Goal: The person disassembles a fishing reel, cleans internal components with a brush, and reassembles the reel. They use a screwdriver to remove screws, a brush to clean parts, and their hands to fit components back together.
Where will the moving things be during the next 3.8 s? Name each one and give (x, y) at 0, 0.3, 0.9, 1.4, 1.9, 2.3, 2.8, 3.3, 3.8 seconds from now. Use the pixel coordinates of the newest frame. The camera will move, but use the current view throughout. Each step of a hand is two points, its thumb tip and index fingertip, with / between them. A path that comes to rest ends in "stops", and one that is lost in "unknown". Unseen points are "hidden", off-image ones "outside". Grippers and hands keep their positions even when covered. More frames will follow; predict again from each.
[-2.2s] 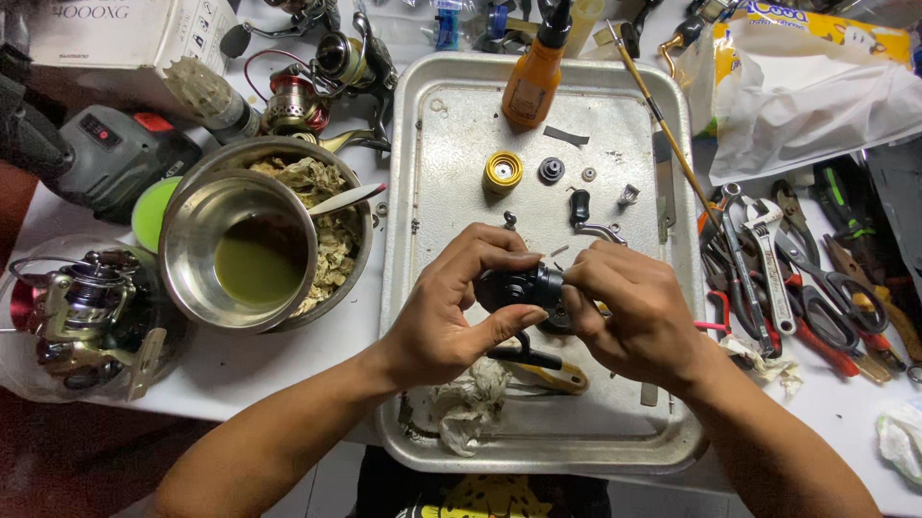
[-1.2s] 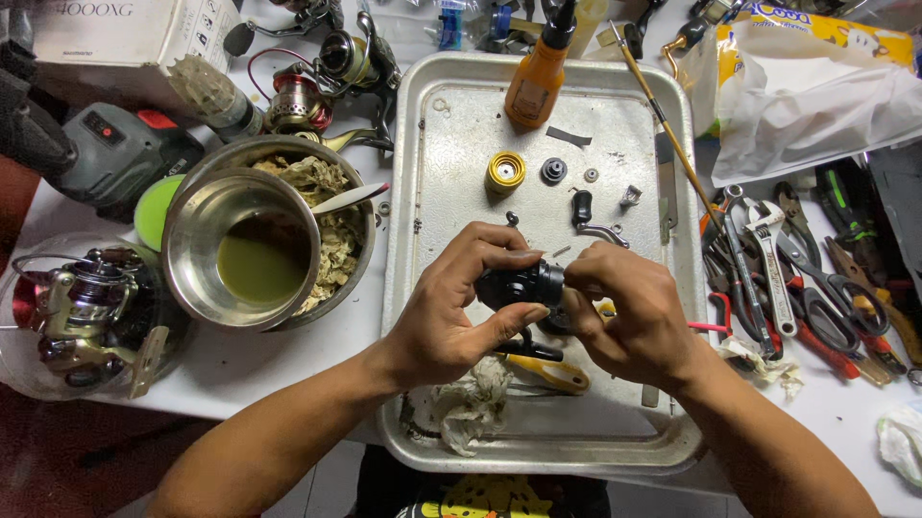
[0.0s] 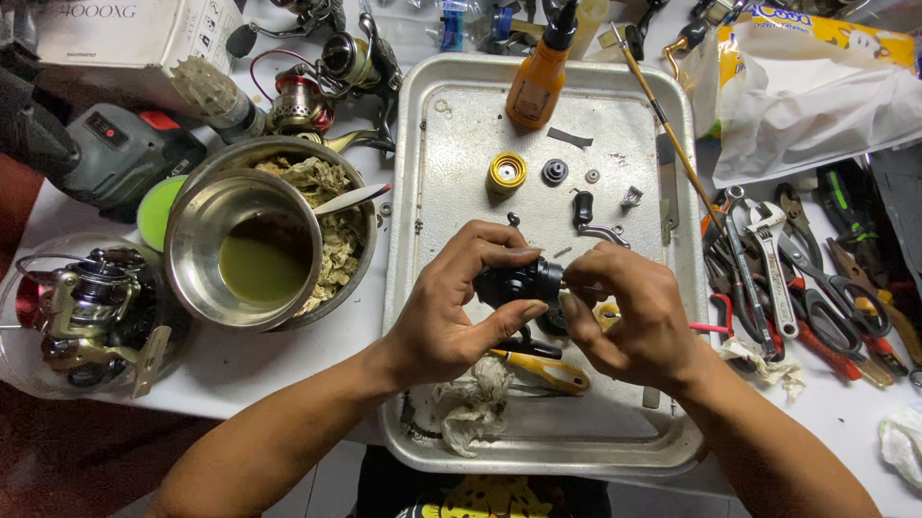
right hand: (567, 294)/(570, 283) (561, 312)/(569, 292) (549, 311)/(568, 290) (545, 308)/(580, 308) (567, 297)/(568, 297) (569, 297)/(568, 294) (568, 302)/(566, 291) (577, 289)/(572, 301) (575, 289)/(572, 299)

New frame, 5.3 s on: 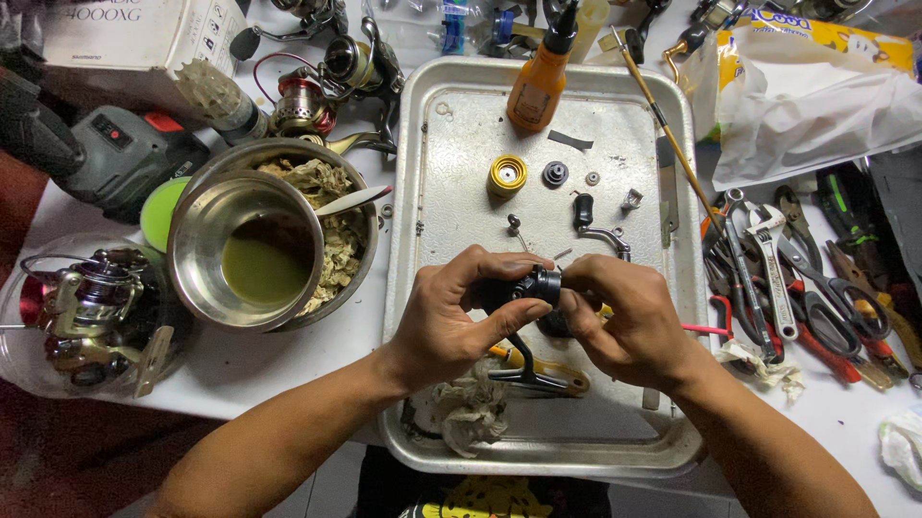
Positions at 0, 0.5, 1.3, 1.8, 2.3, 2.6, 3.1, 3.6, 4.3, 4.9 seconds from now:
right hand: (567, 291)/(553, 287) (564, 298)/(557, 289) (567, 296)/(559, 286) (563, 299)/(559, 287) (561, 297)/(557, 285) (559, 296)/(550, 289) (561, 298)/(552, 291) (564, 298)/(559, 292) (552, 311)/(563, 309) (550, 311)/(559, 300)

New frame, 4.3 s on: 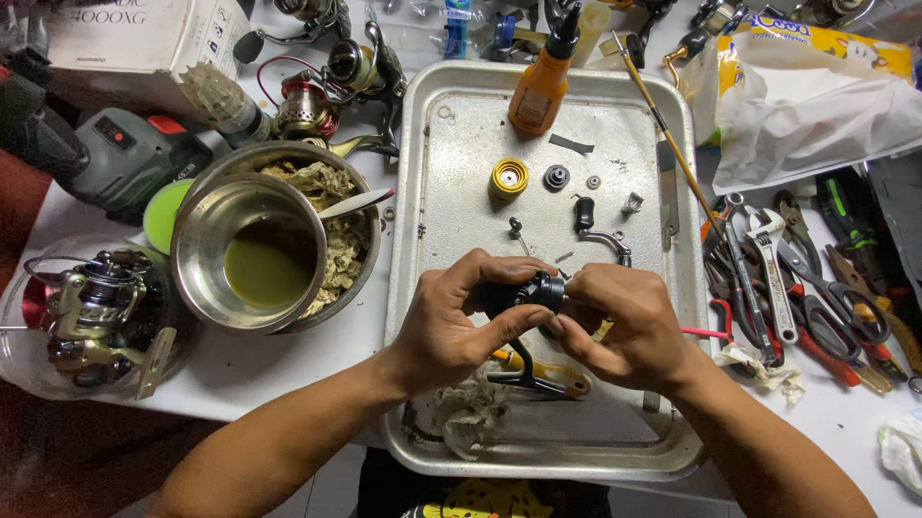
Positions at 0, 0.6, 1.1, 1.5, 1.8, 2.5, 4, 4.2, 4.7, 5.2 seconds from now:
black fishing reel body: (519, 296) (519, 296) (519, 296) (519, 296) (520, 298) (520, 298) (451, 248) (462, 250) (493, 256) (495, 261)
left hand: (546, 315)/(536, 281) (547, 315)/(536, 279) (549, 315)/(536, 279) (546, 315)/(533, 278) (548, 318)/(535, 281) (550, 318)/(537, 280) (441, 220)/(465, 190) (447, 219)/(465, 191) (486, 241)/(484, 210) (474, 249)/(495, 210)
right hand: (554, 313)/(565, 311) (551, 313)/(561, 302) (552, 310)/(563, 311) (550, 314)/(564, 295) (564, 306)/(557, 301) (568, 296)/(563, 309) (473, 425)/(476, 420) (473, 426)/(477, 415) (685, 408)/(690, 381) (681, 414)/(689, 400)

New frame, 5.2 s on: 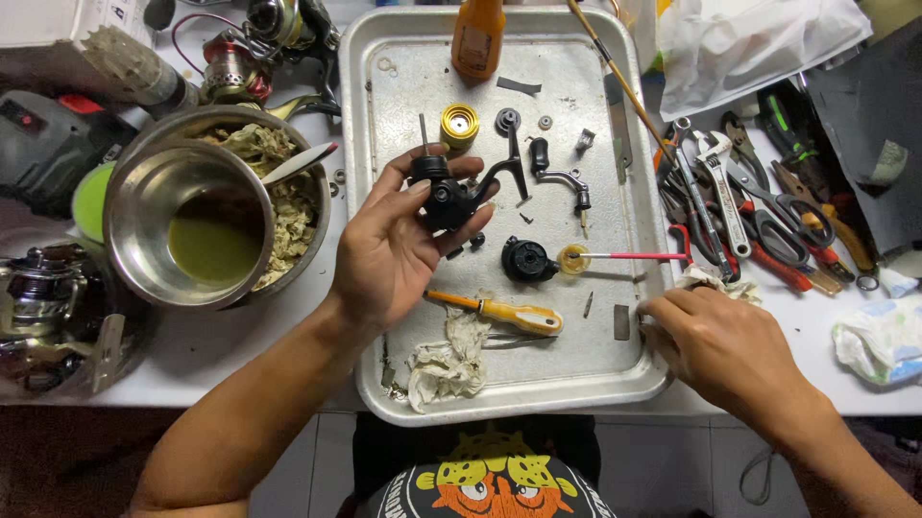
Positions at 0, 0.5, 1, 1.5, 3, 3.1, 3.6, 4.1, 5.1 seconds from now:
black fishing reel body: (448, 200) (455, 201) (446, 203) (444, 197) (424, 182) (435, 188) (477, 221) (496, 232) (503, 238)
left hand: (424, 188)/(442, 149) (435, 214)/(442, 161) (448, 194)/(440, 174) (428, 184)/(432, 176) (381, 149)/(424, 134) (395, 152)/(441, 148) (440, 184)/(481, 202) (462, 207)/(492, 229) (476, 222)/(492, 234)
right hand: (649, 336)/(656, 322) (647, 335)/(653, 321) (646, 346)/(658, 334) (647, 351)/(659, 337) (606, 250)/(618, 239) (580, 255)/(585, 215) (542, 248)/(530, 215) (561, 236)/(549, 207) (564, 236)/(548, 207)

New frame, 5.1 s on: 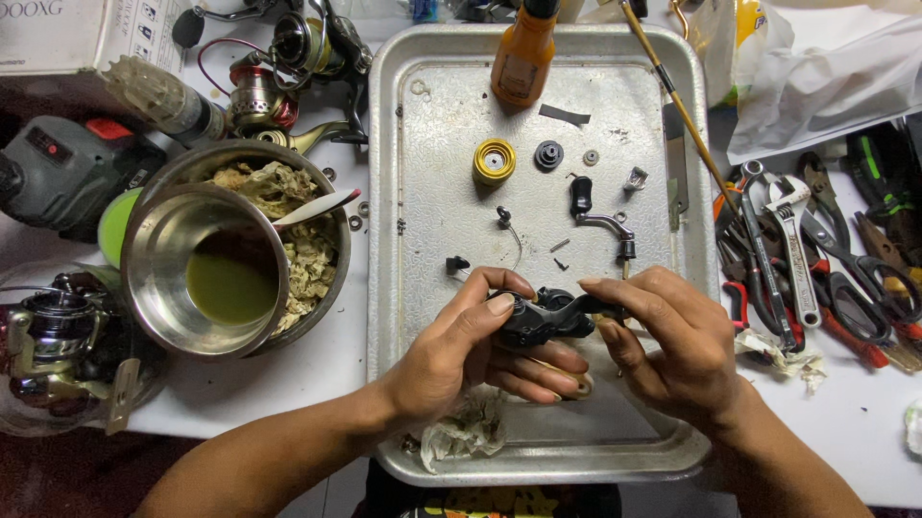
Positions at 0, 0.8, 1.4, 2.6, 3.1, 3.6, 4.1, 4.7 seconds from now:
black fishing reel body: (536, 318) (500, 296) (484, 292) (512, 336) (511, 336) (510, 311) (495, 290) (493, 288)
left hand: (507, 300)/(524, 307) (517, 324)/(422, 184) (494, 319)/(424, 183) (526, 370)/(483, 226) (527, 366)/(485, 229) (516, 334)/(516, 239) (502, 302)/(501, 228) (496, 297)/(498, 229)
right hand: (607, 325)/(591, 286) (689, 305)/(704, 280) (692, 418)/(701, 394) (553, 348)/(560, 338) (550, 338)/(553, 331) (590, 320)/(610, 290) (693, 416)/(707, 399) (712, 419)/(713, 418)

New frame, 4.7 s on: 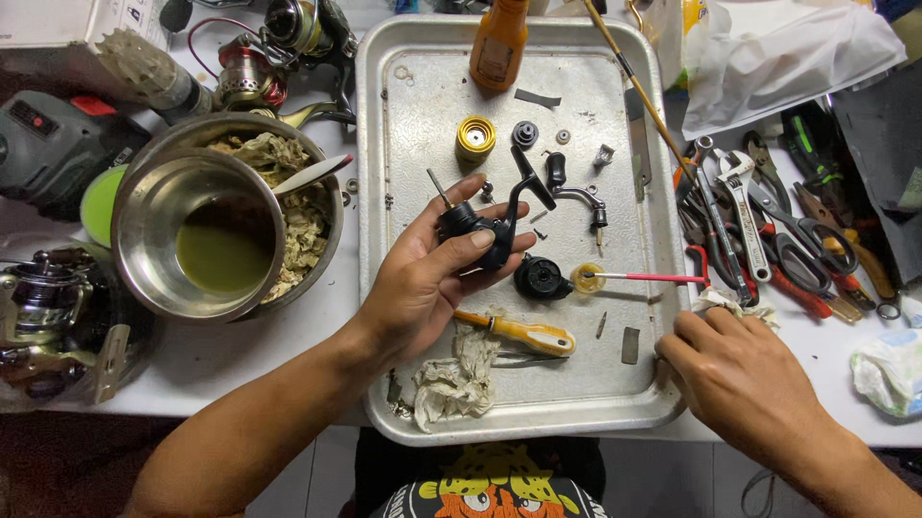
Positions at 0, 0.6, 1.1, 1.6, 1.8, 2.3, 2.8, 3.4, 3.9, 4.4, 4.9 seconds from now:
left hand: (484, 238)/(482, 184) (478, 242)/(498, 193) (492, 259)/(500, 199) (477, 248)/(495, 194) (471, 241)/(491, 189) (481, 245)/(498, 196) (480, 242)/(499, 198) (474, 237)/(494, 190) (483, 245)/(498, 189) (470, 255)/(493, 188) (472, 262)/(496, 190)
right hand: (681, 366)/(682, 364) (657, 349)/(662, 338) (556, 263)/(560, 257) (545, 250)/(528, 237) (554, 252)/(546, 233) (527, 262)/(530, 253) (526, 261)/(523, 255) (541, 272)/(518, 247) (621, 314)/(616, 301) (672, 327)/(677, 319) (657, 323)/(670, 317)

